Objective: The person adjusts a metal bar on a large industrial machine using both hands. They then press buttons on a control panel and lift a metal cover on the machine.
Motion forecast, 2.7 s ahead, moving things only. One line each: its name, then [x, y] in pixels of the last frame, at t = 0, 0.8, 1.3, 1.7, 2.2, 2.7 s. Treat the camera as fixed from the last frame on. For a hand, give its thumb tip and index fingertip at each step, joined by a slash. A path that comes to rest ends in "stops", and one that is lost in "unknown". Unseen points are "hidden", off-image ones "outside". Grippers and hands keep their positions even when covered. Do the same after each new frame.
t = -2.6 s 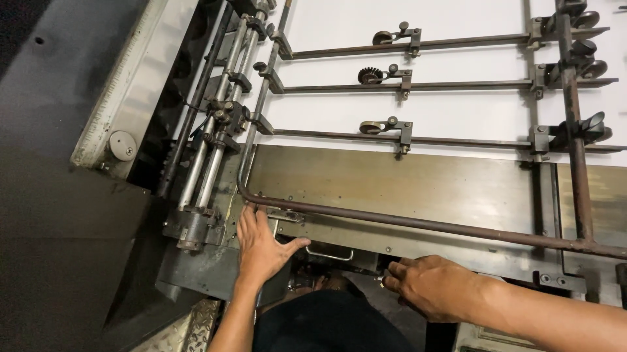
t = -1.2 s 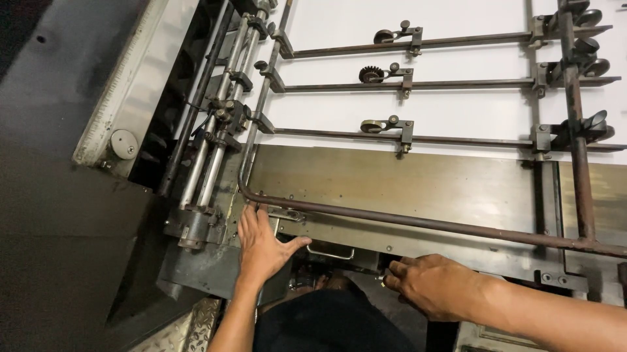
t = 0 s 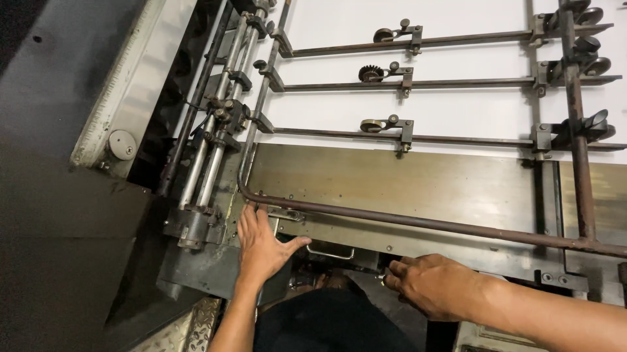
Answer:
right hand: [422, 292]/[390, 270] [423, 292]/[389, 271] [421, 294]/[390, 273] [422, 295]/[388, 274] [425, 296]/[390, 273] [427, 300]/[400, 281]

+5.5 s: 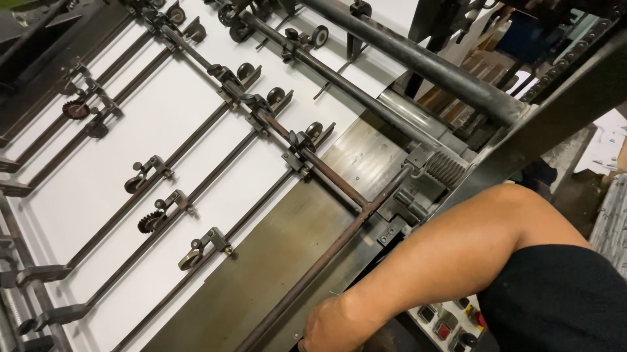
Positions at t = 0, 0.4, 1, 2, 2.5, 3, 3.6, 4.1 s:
right hand: [344, 350]/[317, 342] outside [296, 334]/[281, 333] [291, 349]/[268, 336] outside/[271, 346] outside outside outside

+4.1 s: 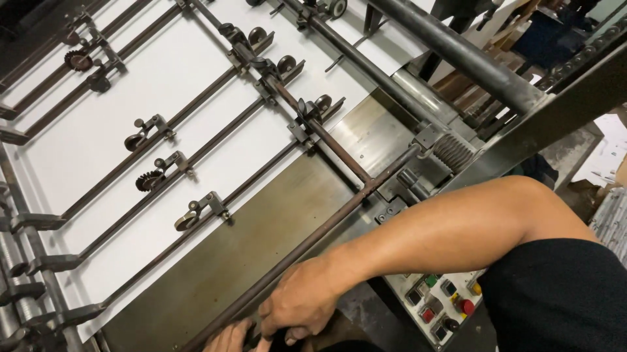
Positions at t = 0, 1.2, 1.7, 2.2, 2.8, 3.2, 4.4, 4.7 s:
left hand: [263, 331]/[246, 318] outside/[180, 349] [198, 344]/[147, 347] [199, 341]/[150, 343] [211, 336]/[161, 339] [210, 338]/[166, 336] outside [199, 343]/[167, 333]
right hand: [295, 345]/[275, 337] [266, 329]/[214, 327] [296, 300]/[261, 322] [305, 284]/[278, 298] [302, 277]/[279, 294] [307, 277]/[281, 295] [305, 282]/[278, 296] [306, 282]/[277, 301]

